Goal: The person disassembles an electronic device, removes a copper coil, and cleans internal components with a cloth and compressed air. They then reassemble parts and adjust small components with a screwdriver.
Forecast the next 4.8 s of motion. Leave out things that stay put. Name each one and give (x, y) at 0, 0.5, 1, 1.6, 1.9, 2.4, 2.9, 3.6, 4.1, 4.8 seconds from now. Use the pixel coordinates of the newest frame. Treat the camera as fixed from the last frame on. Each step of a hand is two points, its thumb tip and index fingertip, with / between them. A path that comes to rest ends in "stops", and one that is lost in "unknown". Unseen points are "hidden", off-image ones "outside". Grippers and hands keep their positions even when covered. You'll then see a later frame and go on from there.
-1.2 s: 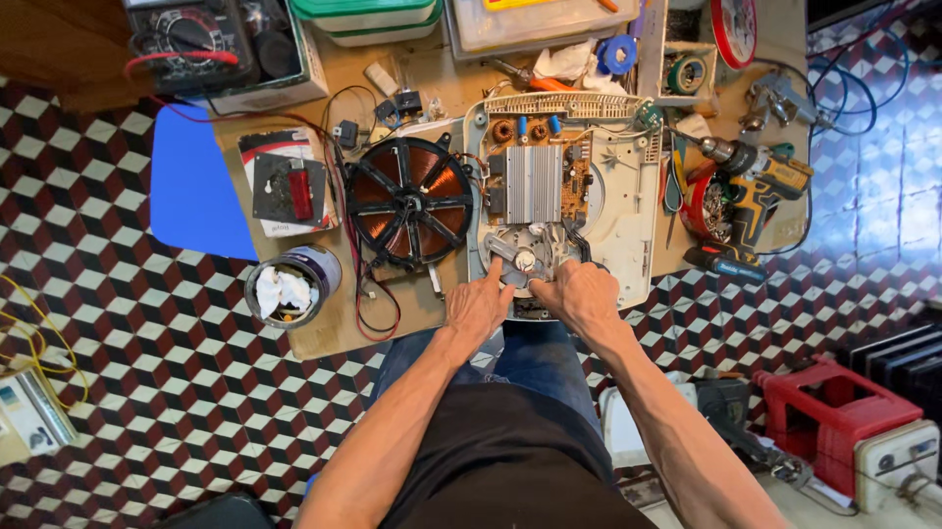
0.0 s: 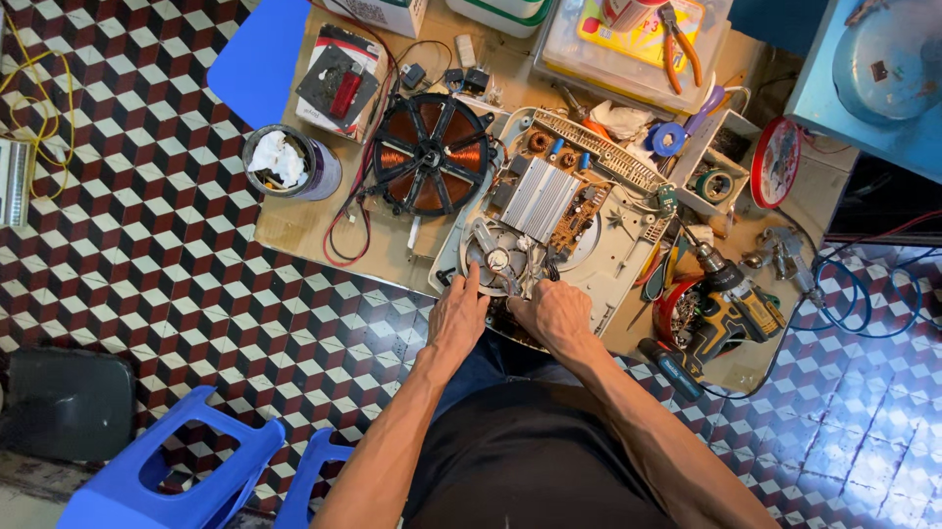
metal forceps: (531, 276) (537, 269) (560, 283) (556, 279) (550, 285) (552, 283) (546, 282) (547, 273) (546, 273) (551, 289)
small white cloth wad: (524, 244) (527, 241) (541, 260) (541, 254) (534, 272) (536, 277) (534, 278) (535, 275) (533, 270) (523, 255)
left hand: (487, 301)/(473, 262) (492, 301)/(477, 263) (499, 289)/(474, 258) (502, 283)/(477, 250) (503, 282)/(480, 247) (503, 281)/(479, 245) (503, 281)/(479, 244) (502, 280)/(484, 242) (500, 280)/(483, 242) (494, 287)/(477, 250)
right hand: (511, 298)/(539, 310) (535, 294)/(553, 302) (556, 304)/(569, 297) (557, 303)/(577, 303) (549, 306)/(558, 303) (562, 305)/(583, 308) (552, 309)/(574, 312) (555, 288)/(578, 298) (552, 289)/(571, 296) (566, 306)/(559, 319)

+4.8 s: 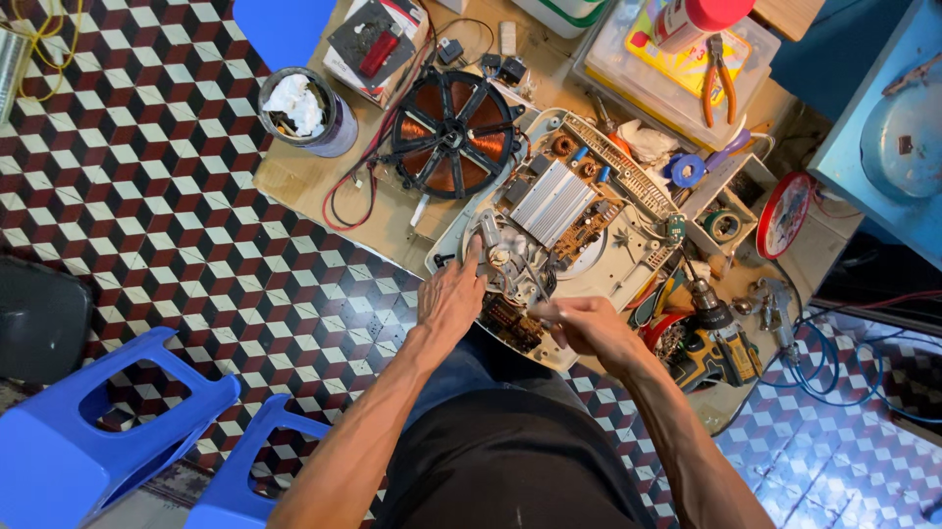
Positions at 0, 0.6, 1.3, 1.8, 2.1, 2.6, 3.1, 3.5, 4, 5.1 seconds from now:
metal forceps: (540, 291) (561, 321) (541, 314) (535, 307) (540, 307) (560, 306) (536, 240) (537, 241) (529, 243) (543, 277)
small white cloth wad: (520, 250) (540, 265) (528, 256) (523, 254) (524, 249) (542, 262) (507, 214) (523, 223) (516, 235) (540, 258)
left hand: (483, 277)/(473, 236) (529, 264)/(539, 266) (519, 264)/(524, 247) (519, 265)/(509, 235) (521, 268)/(515, 229) (507, 278)/(494, 242) (507, 285)/(485, 240) stops
right hand: (552, 311)/(541, 323) (603, 335)/(545, 355) (530, 343)/(544, 322) (521, 343)/(540, 327) (526, 333)/(531, 334) (555, 339)/(568, 316) (567, 281)/(548, 244) (558, 289)/(545, 244) (552, 289)/(543, 244) (551, 307)/(551, 266)

